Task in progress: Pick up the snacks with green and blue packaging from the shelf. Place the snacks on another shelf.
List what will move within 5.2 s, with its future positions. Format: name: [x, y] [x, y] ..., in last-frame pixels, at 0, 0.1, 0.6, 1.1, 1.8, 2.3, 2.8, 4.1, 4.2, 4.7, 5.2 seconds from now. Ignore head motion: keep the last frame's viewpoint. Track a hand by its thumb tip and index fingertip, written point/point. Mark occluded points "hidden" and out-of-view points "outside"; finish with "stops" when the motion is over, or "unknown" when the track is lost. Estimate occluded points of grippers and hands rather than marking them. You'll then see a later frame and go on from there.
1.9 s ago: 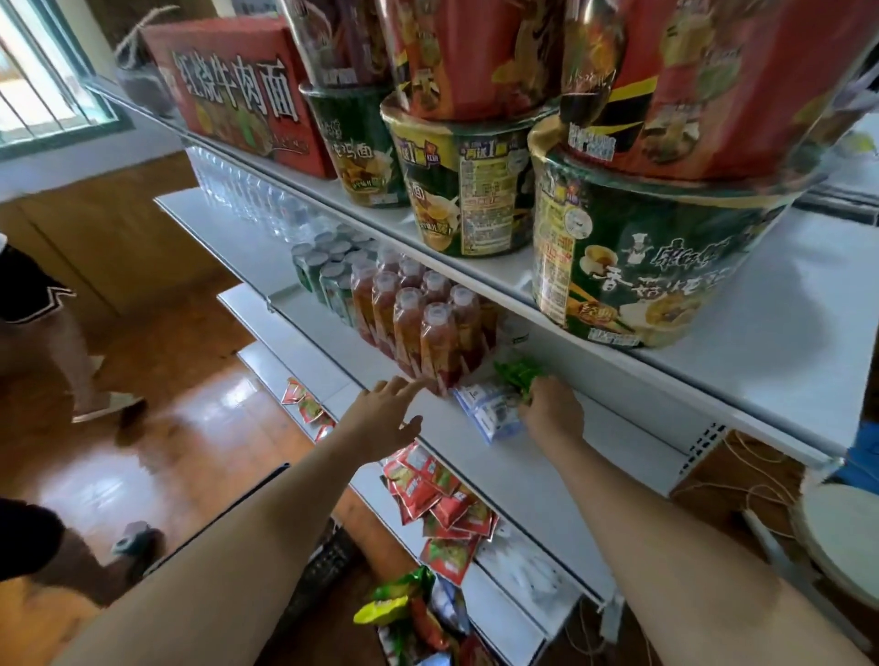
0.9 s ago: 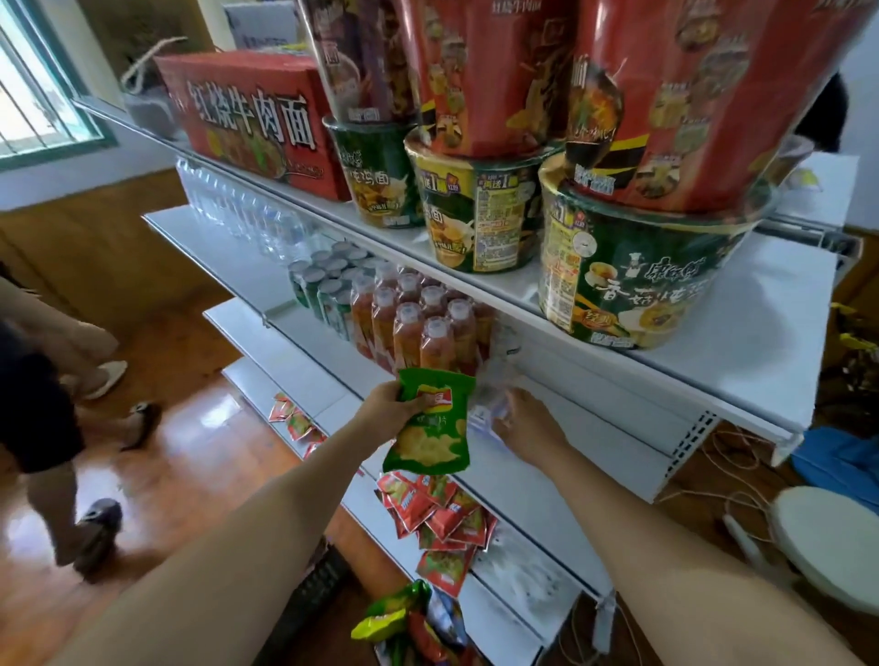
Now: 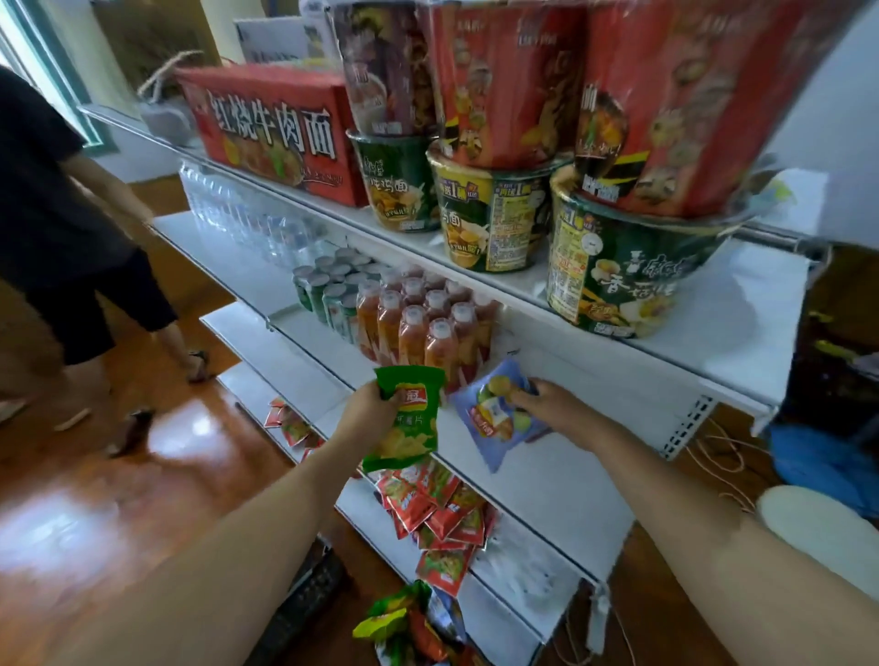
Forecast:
green chip bag: [407, 417] [408, 415] [532, 569] outside hidden hidden hidden hidden hidden hidden hidden
blue chip bag: [496, 412] [502, 430] [578, 519] outside hidden hidden hidden hidden hidden hidden hidden
left hand: [401, 388]/[399, 390] [405, 385]/[402, 386] [592, 511]/[589, 513] outside unknown
right hand: [503, 394]/[501, 398] [509, 406]/[508, 414] [591, 489]/[602, 477] outside unknown

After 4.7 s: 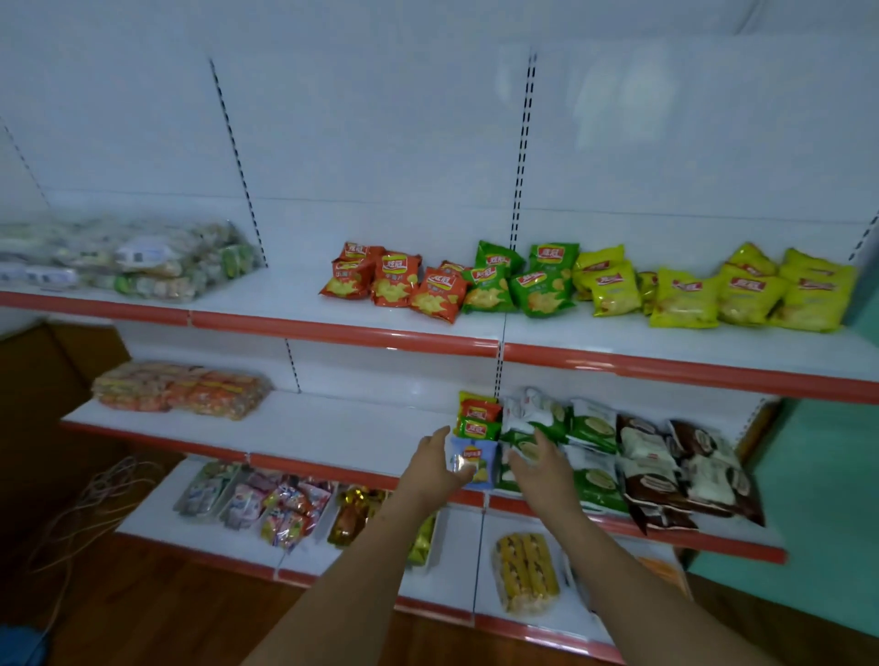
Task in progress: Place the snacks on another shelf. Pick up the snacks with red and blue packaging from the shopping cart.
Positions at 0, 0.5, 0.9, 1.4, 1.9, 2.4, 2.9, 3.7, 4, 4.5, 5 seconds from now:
left hand: [473, 465]/[447, 425] [763, 524]/[721, 465] outside unknown
right hand: [509, 448]/[534, 430] [811, 538]/[839, 521] outside unknown

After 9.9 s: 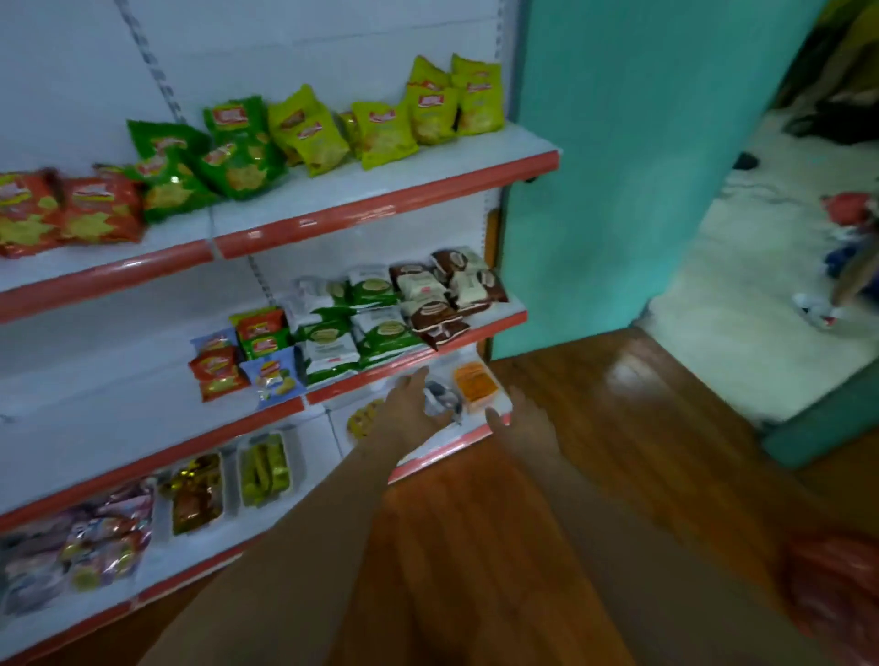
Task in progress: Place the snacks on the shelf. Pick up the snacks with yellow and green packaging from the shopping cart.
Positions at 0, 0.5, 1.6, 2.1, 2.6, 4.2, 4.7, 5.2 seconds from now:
left hand: [459, 411]/[430, 372] outside outside outside outside unknown
right hand: [489, 406]/[510, 391] outside unknown

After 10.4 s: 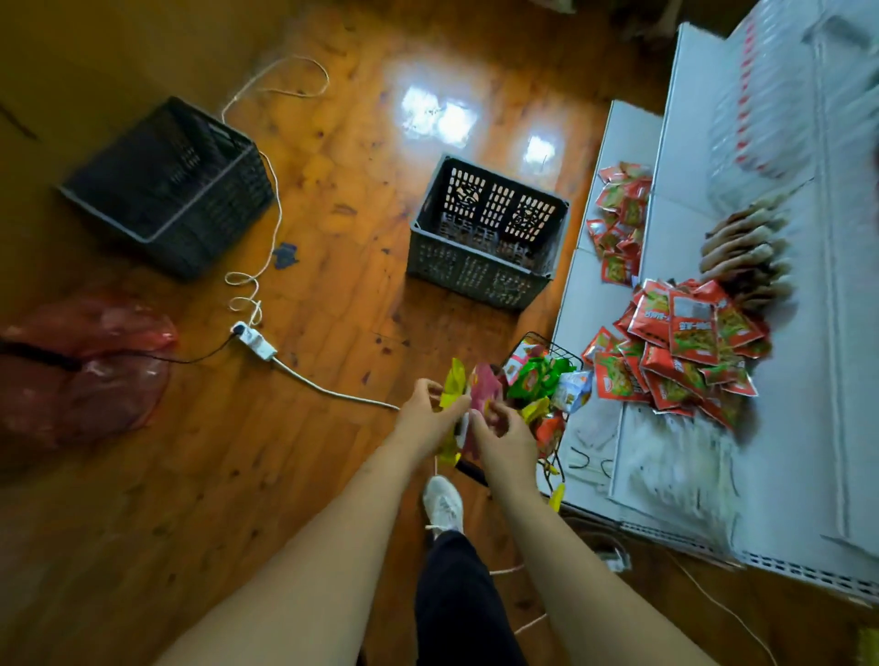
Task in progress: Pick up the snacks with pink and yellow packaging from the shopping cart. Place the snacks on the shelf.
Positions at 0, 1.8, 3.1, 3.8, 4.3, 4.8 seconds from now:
pink chip bag: [482, 401] outside outside outside outside hidden
yellow snack bag: [452, 405] outside hidden hidden hidden hidden

